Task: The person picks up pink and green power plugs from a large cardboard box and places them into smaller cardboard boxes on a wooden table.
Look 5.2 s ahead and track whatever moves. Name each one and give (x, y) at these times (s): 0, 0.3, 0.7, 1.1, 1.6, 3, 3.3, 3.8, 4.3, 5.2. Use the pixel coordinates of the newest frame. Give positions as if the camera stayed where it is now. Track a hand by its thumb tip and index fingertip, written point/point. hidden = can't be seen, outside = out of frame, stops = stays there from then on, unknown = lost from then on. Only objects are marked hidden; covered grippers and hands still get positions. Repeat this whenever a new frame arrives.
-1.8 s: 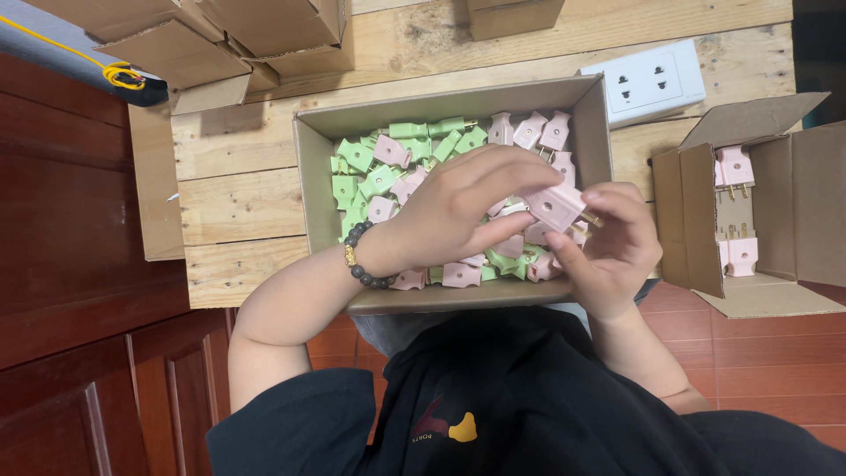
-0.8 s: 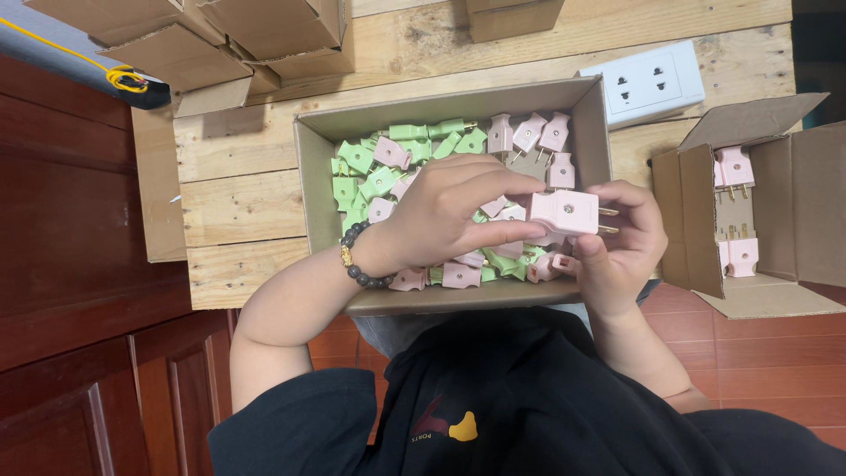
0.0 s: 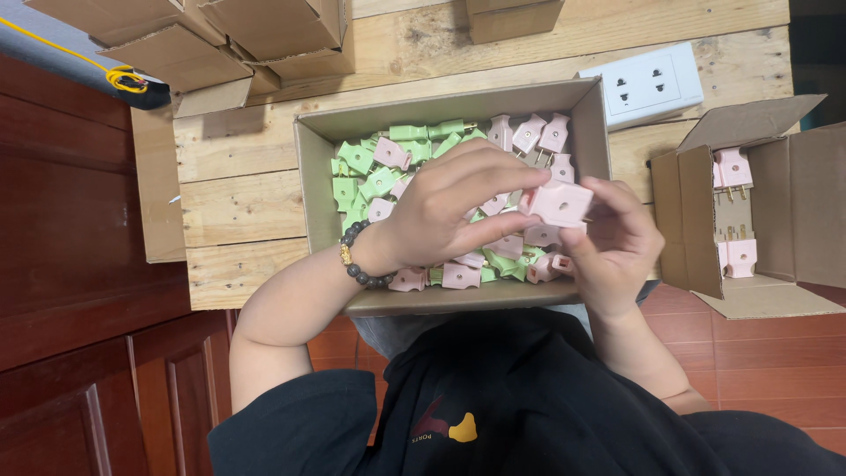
pink power plug: (559, 204) (542, 225) (565, 208) (563, 215) (561, 202) (543, 222) (548, 206) (552, 209) (550, 229) (557, 218)
left hand: (539, 217)/(551, 177) (543, 245)/(558, 221) (543, 223)/(555, 185) (542, 226)/(549, 189) (534, 203)/(558, 171) (550, 255)/(544, 193) (542, 219)/(558, 177) (533, 206)/(552, 190) (541, 227)/(567, 212) (544, 248)/(568, 194)
right hand: (566, 227)/(589, 181) (525, 235)/(544, 185) (571, 234)/(600, 188) (573, 242)/(601, 198) (566, 227)/(599, 186) (567, 241)/(567, 212) (561, 224)/(583, 193) (564, 224)/(582, 216) (550, 217)/(561, 198) (572, 244)/(562, 227)

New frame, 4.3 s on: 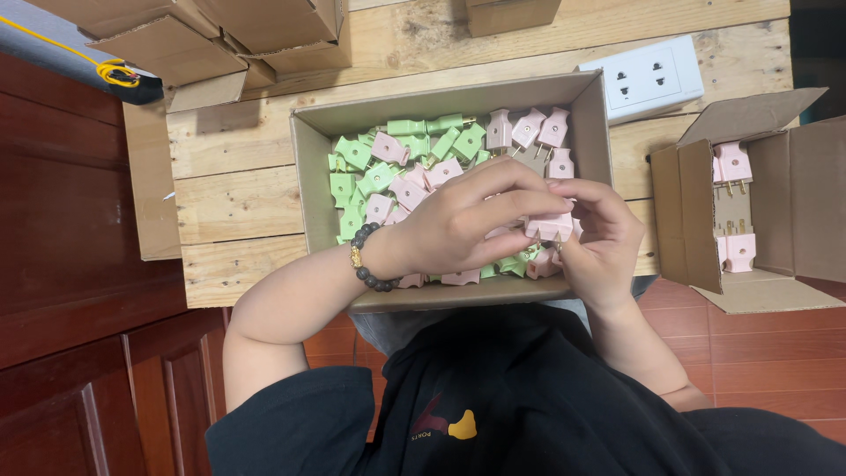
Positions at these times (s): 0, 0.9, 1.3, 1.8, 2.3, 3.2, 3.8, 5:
pink power plug: (550, 225) (557, 213) (592, 129) hidden hidden (699, 38) hidden (751, 16)
left hand: (541, 223)/(567, 207) (544, 244)/(568, 188) (584, 154)/(599, 110) (647, 58)/(655, 48) (643, 52)/(648, 71) (697, 48)/(707, 34) (701, 31)/(719, 41) (746, 51)/(735, 39)
right hand: (549, 213)/(561, 193) (572, 240)/(561, 222) (642, 160)/(631, 149) (630, 142)/(623, 129) (632, 147)/(626, 138) (625, 150)/(610, 143) (619, 151)/(615, 142) (633, 153)/(630, 139)

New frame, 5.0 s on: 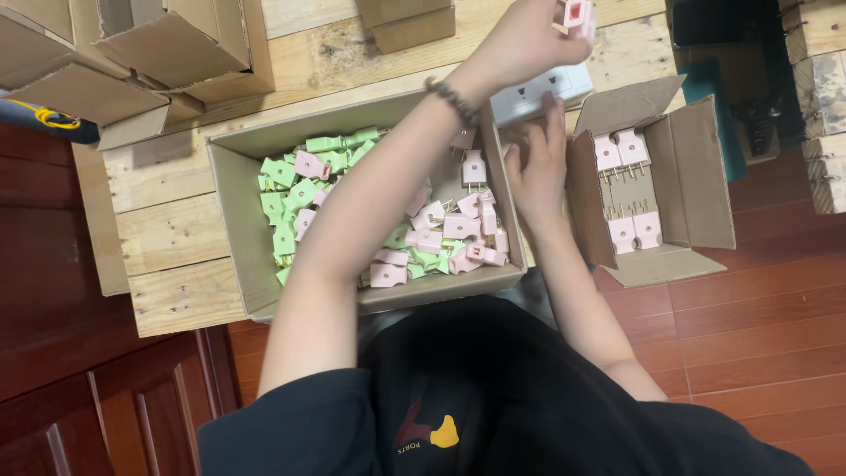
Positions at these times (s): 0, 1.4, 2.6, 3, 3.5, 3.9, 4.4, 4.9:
pink power plug: (576, 17) (620, 222) (642, 232) stops
left hand: (581, 48)/(568, 39) (445, 190)/(451, 172) (403, 220)/(422, 202) (385, 222)/(387, 163) (388, 196)/(398, 169) (396, 206)/(398, 173) (394, 196)/(401, 170) (399, 217)/(394, 164)
right hand: (517, 146)/(513, 134) (619, 236)/(620, 222) (452, 297)/(448, 266) (416, 199)/(423, 144) (423, 220)/(426, 177) (427, 217)/(435, 162) (421, 216)/(435, 165) (426, 218)/(443, 162)

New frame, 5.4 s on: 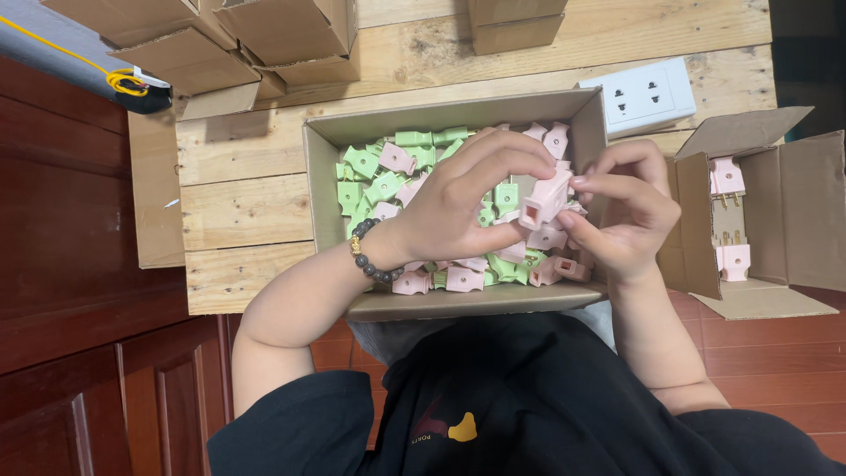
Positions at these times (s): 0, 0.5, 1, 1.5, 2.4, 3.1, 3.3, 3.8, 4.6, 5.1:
pink power plug: (546, 198) (551, 204) (544, 197) (551, 201) (551, 194) (546, 202) (551, 192) (532, 220) (523, 227) (529, 253)
left hand: (545, 216)/(558, 177) (552, 223)/(556, 181) (538, 214)/(547, 170) (549, 234)/(546, 180) (540, 212)/(549, 167) (531, 207)/(544, 173) (538, 209)/(548, 167) (544, 229)/(535, 196) (555, 243)/(504, 213) (535, 280)/(529, 251)
right hand: (555, 213)/(576, 179) (553, 213)/(567, 188) (559, 222)/(581, 177) (567, 218)/(581, 176) (556, 210)/(585, 175) (556, 228)/(584, 198) (562, 211)/(589, 176) (541, 208)/(538, 180) (529, 243)/(507, 213) (541, 230)/(526, 232)

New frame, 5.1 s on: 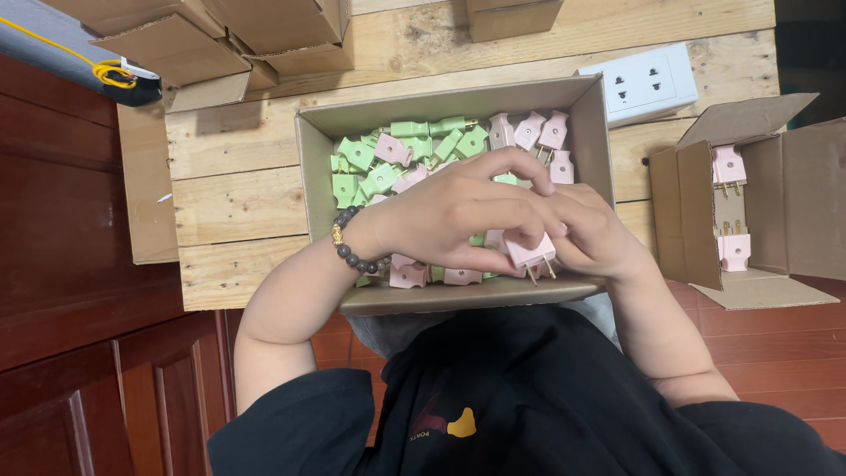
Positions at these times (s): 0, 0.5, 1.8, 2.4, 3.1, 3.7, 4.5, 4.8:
pink power plug: (529, 245) (533, 214) (551, 195) (559, 194) (557, 188) (563, 177) hidden hidden
left hand: (535, 273)/(529, 243) (544, 235)/(546, 219) (543, 214)/(555, 175) (538, 196)/(555, 166) (536, 188)/(551, 158) (550, 205)/(570, 158) (640, 48)/(638, 65) (642, 51)/(643, 62)
right hand: (540, 222)/(525, 223) (540, 245)/(556, 178) (593, 190)/(556, 215) (583, 228)/(585, 218) (555, 219)/(591, 169) (561, 202)/(582, 149) (624, 158)/(615, 126) (624, 154)/(613, 123)

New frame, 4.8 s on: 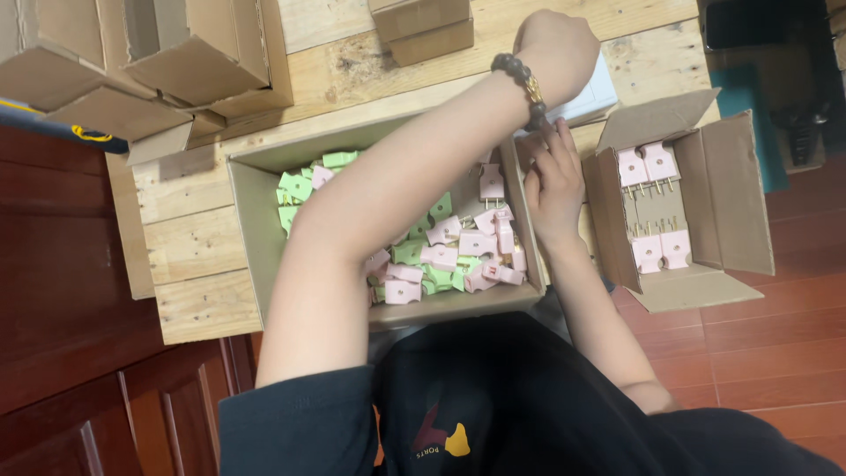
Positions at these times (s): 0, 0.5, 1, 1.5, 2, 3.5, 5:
pink power plug: hidden hidden (548, 105) (579, 28) hidden (534, 131) (656, 242)
left hand: (553, 67)/(558, 75) (532, 68)/(546, 83) (539, 98)/(539, 85) (582, 47)/(570, 35) (563, 58)/(581, 64) (545, 167)/(554, 107) (463, 261)/(465, 231)
right hand: (542, 170)/(525, 143) (535, 165)/(544, 121) (535, 174)/(544, 128) (535, 174)/(542, 124) (534, 172)/(547, 124) (557, 195)/(560, 154) (639, 253)/(660, 241)

